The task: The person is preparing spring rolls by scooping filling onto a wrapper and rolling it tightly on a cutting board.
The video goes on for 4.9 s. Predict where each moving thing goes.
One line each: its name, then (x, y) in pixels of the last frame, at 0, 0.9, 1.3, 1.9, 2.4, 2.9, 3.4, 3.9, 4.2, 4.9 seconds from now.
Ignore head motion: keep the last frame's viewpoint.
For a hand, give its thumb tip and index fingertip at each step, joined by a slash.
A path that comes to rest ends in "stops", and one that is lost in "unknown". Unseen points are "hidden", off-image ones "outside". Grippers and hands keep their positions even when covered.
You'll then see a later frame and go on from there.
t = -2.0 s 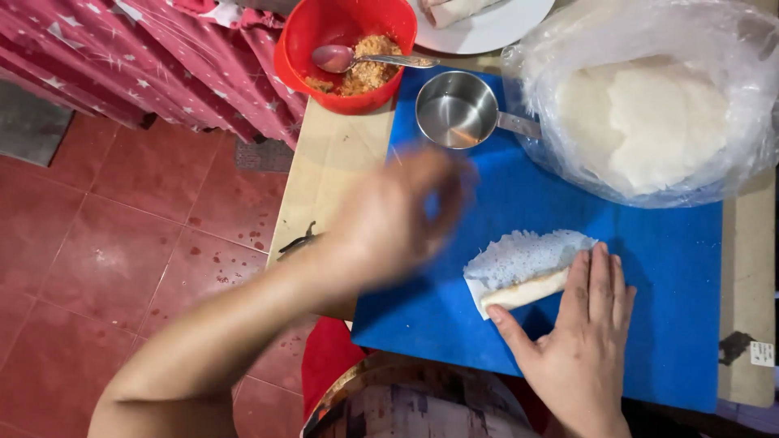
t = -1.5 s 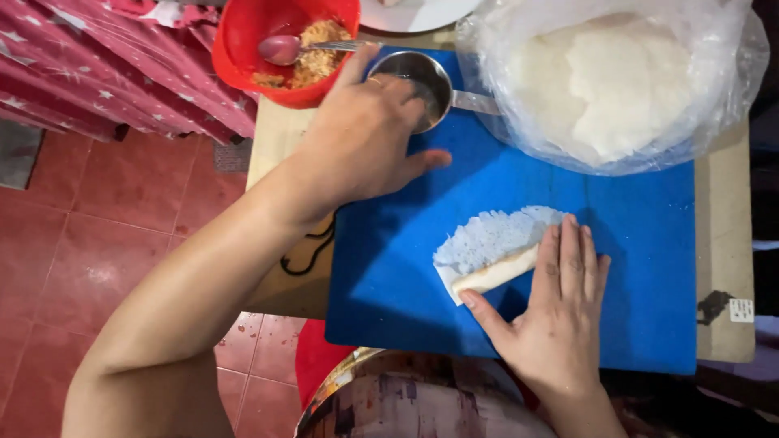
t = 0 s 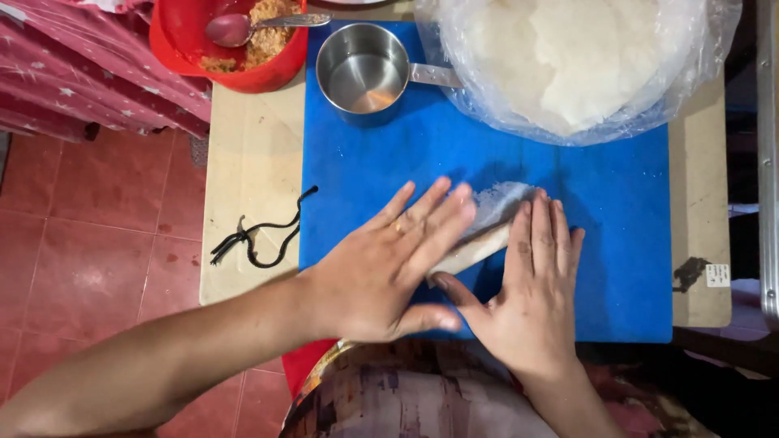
rolled spring roll: (475, 249) (477, 251) (472, 235) (464, 219) (458, 201) (483, 174) (531, 209) (529, 100) outside outside
left hand: (456, 325)/(469, 214) (438, 280)/(421, 282) (425, 261)/(410, 265) (438, 261)/(425, 244) (414, 219)/(412, 210) (449, 196)/(450, 185) (490, 200)/(513, 190) (464, 101)/(464, 80) outside outside
right hand: (442, 280)/(524, 204) (537, 237)/(520, 215) (538, 211)/(518, 200) (520, 217)/(500, 196) (505, 179)/(484, 166) (509, 151)/(506, 115) (596, 223)/(593, 171) (542, 254)/(536, 194) (519, 282)/(530, 225) (514, 268)/(503, 253)

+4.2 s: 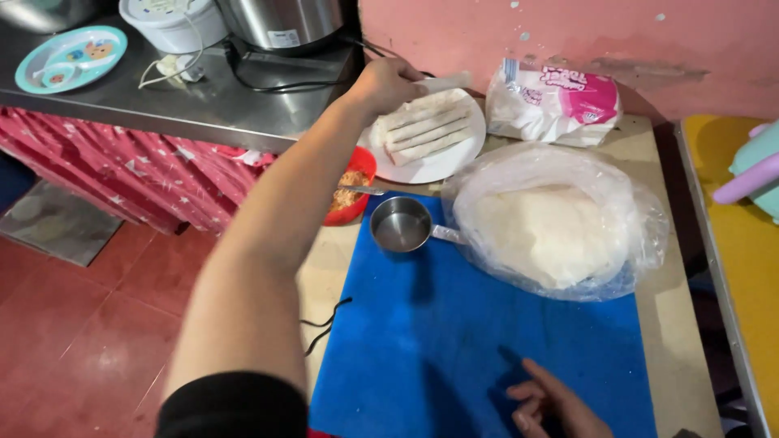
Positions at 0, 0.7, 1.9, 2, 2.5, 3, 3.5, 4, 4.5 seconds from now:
rolled spring roll: (432, 85) (425, 110) stops
round wrapper with a small hole: hidden hidden hidden hidden (585, 248) (579, 234) (564, 238) (558, 237) (572, 239)
folded white wrapper sheet: hidden hidden hidden hidden hidden hidden hidden (563, 211) (593, 211)
left hand: (425, 93)/(422, 87) (414, 75)/(420, 67) (555, 295)/(550, 246) (550, 286)/(554, 252) (563, 234)/(565, 230) (565, 233)/(568, 227) (565, 238)/(568, 220) (537, 220)/(543, 210) (553, 213)/(564, 216)
right hand: (517, 418)/(528, 362) (518, 409)/(508, 392) (523, 409)/(517, 371) (537, 404)/(529, 369) (595, 261)/(582, 251) (597, 223)/(593, 229) (559, 244)/(568, 240) (567, 242)/(581, 236) (567, 224)/(569, 229)

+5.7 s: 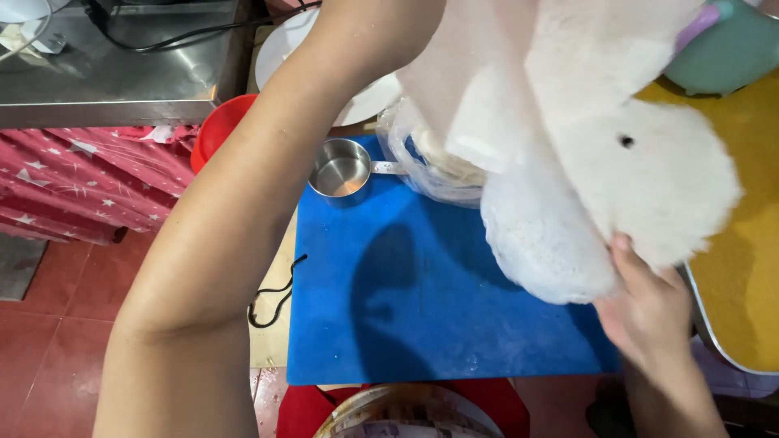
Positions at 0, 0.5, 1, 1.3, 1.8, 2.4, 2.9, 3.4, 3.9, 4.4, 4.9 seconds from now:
round wrapper with a small hole: (615, 201) (689, 341) (565, 298) (486, 270) (450, 283) stops
folded white wrapper sheet: (511, 67) (482, 110) stops
metal spoon: (268, 145) (268, 145) (268, 145) (268, 145) (268, 145) (268, 145) (269, 143) (286, 113) (281, 132) (282, 150) (284, 141)
left hand: (452, 23)/(454, 21) (426, 86)/(441, 78) (443, 101)/(472, 105) (374, 298)/(395, 236) (372, 260)/(361, 207) (362, 325)/(375, 298) (176, 149)/(150, 137) (226, 162)/(190, 137) (227, 162)/(190, 136) (207, 160)/(183, 136) (204, 158)/(181, 133)
right hand: (611, 256)/(619, 219) (749, 326)/(687, 329) unknown

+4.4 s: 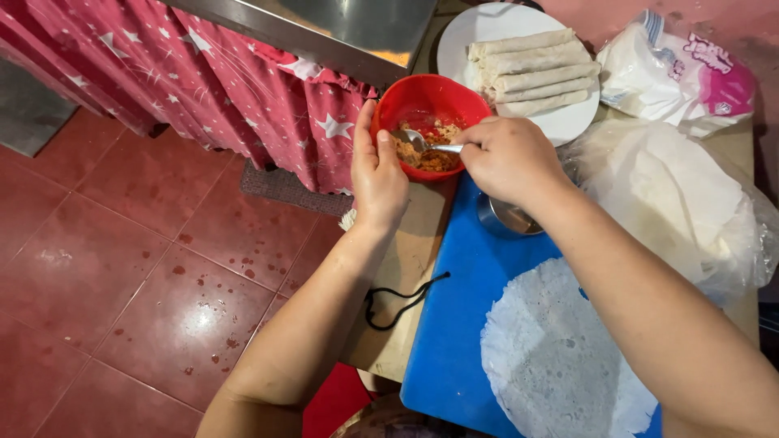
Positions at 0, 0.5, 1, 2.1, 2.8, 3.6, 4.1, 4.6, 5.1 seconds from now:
metal spoon: (438, 146) (450, 140) (446, 151) (460, 139) (586, 187) (668, 404) (660, 399) (622, 405) (645, 401)
red plastic bowl: (431, 127) (432, 127) (433, 129) (436, 126) (442, 131) (438, 146) (439, 146) (442, 151) (443, 151)
portion of orange filling: hidden (409, 137) (413, 147) (426, 130) (531, 172) (590, 385) (593, 380) (592, 386) (585, 376)
right hand: (468, 143)/(459, 144) (484, 144)/(473, 144) (480, 151)/(470, 148) (506, 138)/(489, 132) (651, 194)/(650, 209) outside outside outside/(671, 430) outside/(695, 437)

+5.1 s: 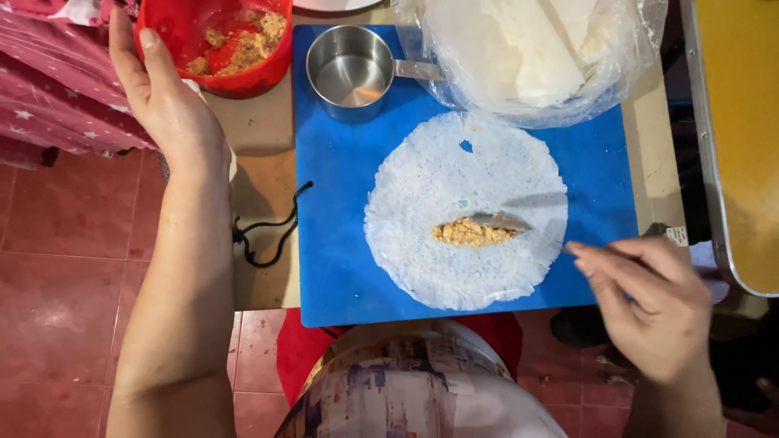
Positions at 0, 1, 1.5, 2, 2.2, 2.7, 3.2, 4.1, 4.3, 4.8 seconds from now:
metal spoon: (542, 234) (230, 7) (141, 21) (177, 4) (314, 30) (488, 219) (253, 19) (315, 45) stops
red plastic bowl: (215, 41) (228, 23) (215, 16) (226, 22) (231, 31) (218, 44) (223, 27) (248, 54) stops
portion of orange filling: (475, 232) (475, 233) (475, 233) (475, 233) (475, 233) (466, 235) (453, 239) (475, 227) (493, 233) (474, 232)
left hand: (143, 41)/(114, 9) (162, 59)/(113, 14) (151, 57)/(114, 12) (143, 49)/(124, 21) (140, 49)/(119, 26) (123, 45)/(108, 19) (132, 42)/(111, 16) (481, 244)/(473, 200) (488, 246)/(482, 221) (450, 251)/(458, 223)
right hand: (581, 266)/(577, 249) (363, 20)/outside (225, 20)/(231, 17) (293, 1)/outside (415, 28)/(406, 17) (558, 235)/(531, 227) (367, 27)/(341, 1) (508, 251)/(503, 206) (502, 250)/(508, 226) (501, 245)/(497, 222)

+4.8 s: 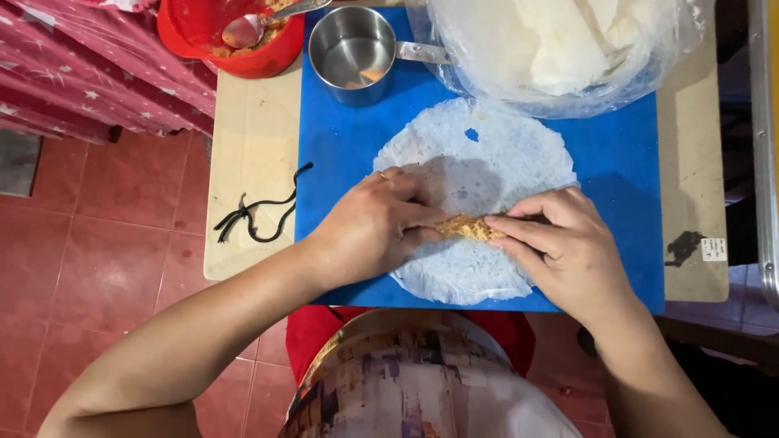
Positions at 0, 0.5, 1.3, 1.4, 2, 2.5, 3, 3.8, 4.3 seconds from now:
portion of orange filling: (466, 227) (494, 230) (474, 229) (471, 228) (443, 228) (475, 229) (454, 227) (500, 233) (461, 227)
left hand: (438, 246)/(448, 217) (497, 243)/(498, 226) (458, 206)/(460, 200) (439, 237)/(443, 214) (427, 220)/(426, 213) (446, 240)/(455, 219) (429, 249)/(435, 207) (502, 236)/(494, 227) (409, 229)/(407, 235)
right hand: (494, 243)/(490, 219) (511, 245)/(517, 226) (532, 240)/(528, 217) (515, 244)/(515, 223) (472, 237)/(475, 222) (507, 242)/(507, 218) (493, 241)/(489, 218) (523, 243)/(527, 227) (509, 236)/(509, 225)

